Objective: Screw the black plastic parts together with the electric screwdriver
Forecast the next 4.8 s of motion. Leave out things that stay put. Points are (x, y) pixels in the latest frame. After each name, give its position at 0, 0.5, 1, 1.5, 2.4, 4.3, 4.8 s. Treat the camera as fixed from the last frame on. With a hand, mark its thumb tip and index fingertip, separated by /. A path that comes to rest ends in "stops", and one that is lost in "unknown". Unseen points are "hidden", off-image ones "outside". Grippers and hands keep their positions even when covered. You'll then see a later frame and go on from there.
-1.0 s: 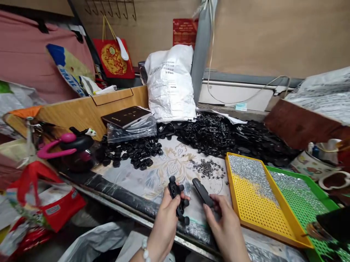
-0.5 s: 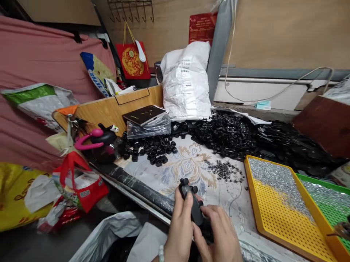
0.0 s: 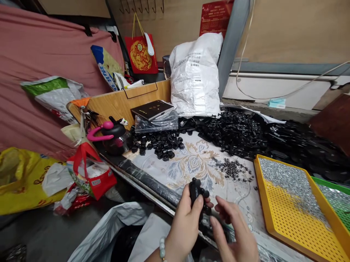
black plastic linkage with knobs: (202, 199) (216, 203) (215, 191) (215, 196) (236, 216) hidden (241, 212)
oblong black plastic cover: (196, 196) (214, 198) (213, 201) (215, 206) (234, 214) hidden (237, 213)
left hand: (201, 195)/(198, 183) (199, 193)/(195, 181) (209, 190)/(208, 182) (220, 200)/(206, 186) (241, 205)/(232, 200) unknown
right hand: (213, 218)/(215, 198) (223, 204)/(212, 193) (225, 220)/(229, 205) (223, 212)/(222, 206) outside outside outside

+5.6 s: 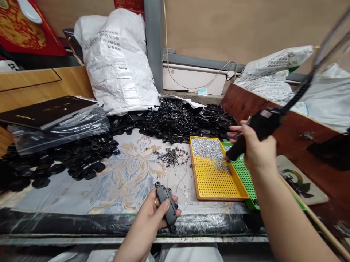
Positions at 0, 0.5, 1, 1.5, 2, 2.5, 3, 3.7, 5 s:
black plastic linkage with knobs: (169, 205) (170, 203) (169, 204) (167, 205) (168, 206) (170, 203) (169, 201) (167, 201) (157, 204)
oblong black plastic cover: (166, 205) (167, 204) (166, 205) (165, 205) (165, 206) (168, 203) (167, 201) (164, 201) (156, 197)
black electric screwdriver: (256, 131) (223, 132) (237, 130) (204, 154) (202, 160) (241, 138) (219, 127) (235, 125) (200, 166)
left hand: (170, 195)/(168, 192) (170, 195)/(169, 192) (170, 196)/(169, 194) (168, 197)/(168, 192) (171, 196)/(170, 191) (172, 195)/(170, 193) (170, 198)/(166, 184) (167, 199)/(163, 184) (167, 200)/(161, 182)
right hand: (243, 124)/(241, 123) (216, 127)/(212, 126) (227, 123)/(218, 120) (188, 152)/(178, 137) (176, 170)/(169, 152) (207, 144)/(200, 130) (210, 125)/(209, 124) (225, 121)/(222, 117) (177, 177)/(175, 154)

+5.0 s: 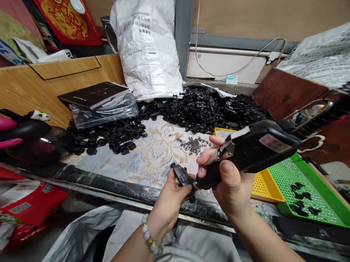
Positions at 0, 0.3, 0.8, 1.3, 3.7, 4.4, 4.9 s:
black plastic linkage with knobs: (184, 185) (184, 184) (181, 186) (184, 185) (156, 172) (160, 173) (161, 171)
oblong black plastic cover: (183, 178) (183, 178) (181, 181) (183, 182) (153, 174) (158, 173) (158, 171)
black electric screwdriver: (249, 153) (246, 160) (261, 150) (231, 145) (273, 135) stops
left hand: (194, 183)/(187, 166) (193, 184)/(187, 167) (190, 184)/(185, 173) (191, 186)/(187, 173) (160, 171)/(160, 163) (161, 170)/(156, 158) (163, 169)/(157, 159)
right hand: (222, 160)/(214, 139) (214, 170)/(213, 144) (234, 153)/(231, 132) (213, 147)/(205, 147) (237, 158)/(259, 140) (242, 135)/(239, 135) (224, 118)/(221, 117)

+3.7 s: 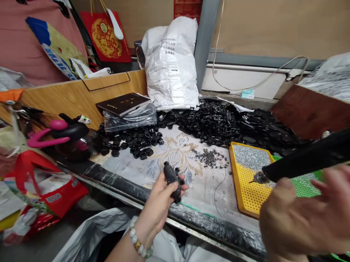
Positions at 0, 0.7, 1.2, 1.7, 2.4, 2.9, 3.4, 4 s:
black plastic linkage with knobs: (176, 180) (179, 182) (179, 180) (163, 173) (128, 192) (148, 185) (155, 186) (161, 189)
oblong black plastic cover: (172, 183) (177, 182) (176, 180) (158, 177) (125, 192) (150, 186) (157, 188) (163, 191)
small black plastic socket piece: hidden hidden hidden hidden (152, 157) (153, 187) (163, 189) (165, 186)
left hand: (180, 180)/(179, 172) (181, 179)/(174, 167) (183, 179)/(175, 167) (164, 175)/(159, 164) (129, 191)/(130, 180) (156, 196)/(141, 173) (164, 198)/(148, 172) (167, 198)/(157, 177)
right hand: (265, 177)/(293, 163) (264, 153)/(259, 152) (243, 134)/(239, 132) unknown

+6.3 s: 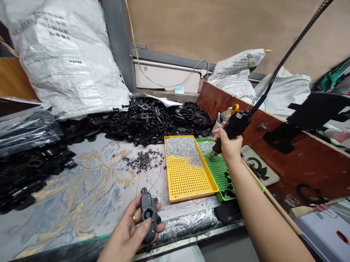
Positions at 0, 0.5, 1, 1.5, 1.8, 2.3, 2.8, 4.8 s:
black plastic linkage with knobs: (152, 217) (148, 216) (143, 216) (141, 219) (141, 219) (140, 219) (139, 218) hidden
oblong black plastic cover: (148, 217) (144, 216) (141, 212) (139, 216) (139, 216) (138, 216) (137, 216) hidden
black electric screwdriver: (234, 129) (253, 129) (201, 159) (202, 161) (204, 161) (203, 169) (199, 178) (232, 133)
small black plastic socket piece: (149, 214) (145, 210) (144, 210) (142, 212) (143, 211) (142, 213) (141, 213) hidden
left hand: (155, 211)/(144, 197) (149, 208)/(145, 198) (148, 215)/(143, 197) (147, 217)/(143, 197) (148, 216)/(143, 197) (148, 215)/(143, 196) (147, 217)/(143, 197) (74, 203)/(86, 194)
right hand: (220, 128)/(222, 124) (229, 128)/(229, 121) (150, 178)/(154, 152) (148, 179)/(152, 153) (151, 177)/(157, 152) (142, 190)/(149, 159) (130, 197)/(137, 161) unknown

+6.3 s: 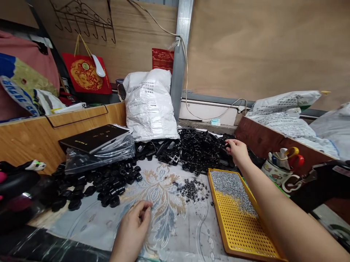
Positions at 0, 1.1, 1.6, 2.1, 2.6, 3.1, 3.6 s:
black plastic linkage with knobs: hidden (218, 161) (216, 162) (163, 222) (157, 244) (164, 249) (164, 243)
left hand: (151, 207)/(151, 208) (152, 209)/(153, 210) (153, 209)/(154, 211) (169, 233)/(170, 224) (161, 241)/(163, 229) (159, 255)/(165, 242) (132, 245)/(146, 236)
right hand: (231, 139)/(227, 140) (219, 153)/(216, 156) (215, 167)/(213, 160) (171, 245)/(168, 244) (177, 261)/(169, 261) (185, 253)/(180, 254) (187, 255)/(181, 254)

